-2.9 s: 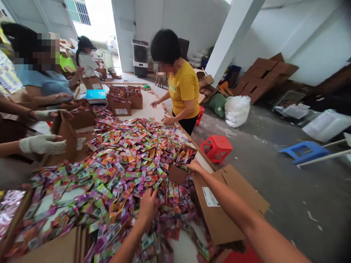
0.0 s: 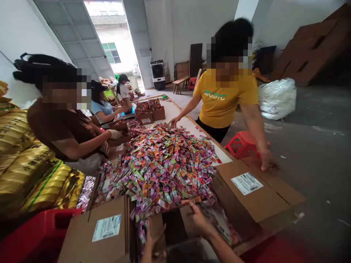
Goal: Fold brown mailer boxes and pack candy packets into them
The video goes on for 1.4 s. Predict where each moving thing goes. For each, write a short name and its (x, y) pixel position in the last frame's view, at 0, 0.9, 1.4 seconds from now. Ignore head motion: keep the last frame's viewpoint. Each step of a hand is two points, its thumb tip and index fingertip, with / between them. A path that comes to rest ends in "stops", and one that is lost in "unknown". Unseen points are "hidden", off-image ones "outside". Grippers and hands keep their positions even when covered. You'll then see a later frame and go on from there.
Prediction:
brown mailer box: (173, 227) (175, 237) (176, 236)

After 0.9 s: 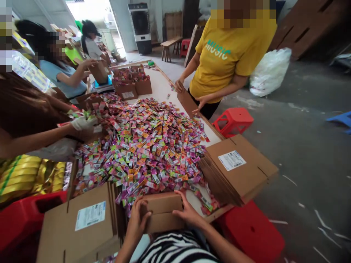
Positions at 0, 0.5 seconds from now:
left hand: (149, 209)/(147, 203) (154, 219)/(157, 206)

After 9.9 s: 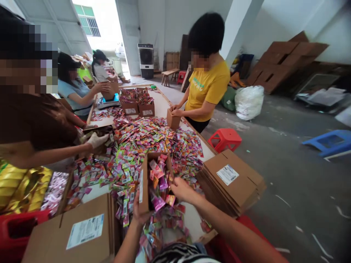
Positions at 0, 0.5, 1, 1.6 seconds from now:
brown mailer box: (155, 183) (188, 169) stops
right hand: (168, 185)/(168, 192) (189, 176)/(192, 174) (181, 173)/(183, 172) (166, 198)/(171, 184)

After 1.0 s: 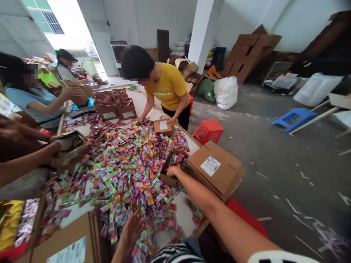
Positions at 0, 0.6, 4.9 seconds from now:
brown mailer box: (58, 245) (58, 245) (111, 215)
left hand: (133, 213)/(138, 209) (115, 253)/(120, 247) unknown
right hand: (167, 174)/(169, 172) (155, 203)/(158, 187) (171, 188)/(169, 180)

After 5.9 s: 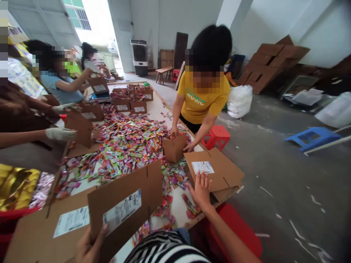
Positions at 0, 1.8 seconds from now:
brown mailer box: (126, 205) (142, 225)
left hand: (107, 224)/(107, 221) (128, 226)/(126, 220)
right hand: (187, 182)/(196, 171) (157, 218)/(158, 200)

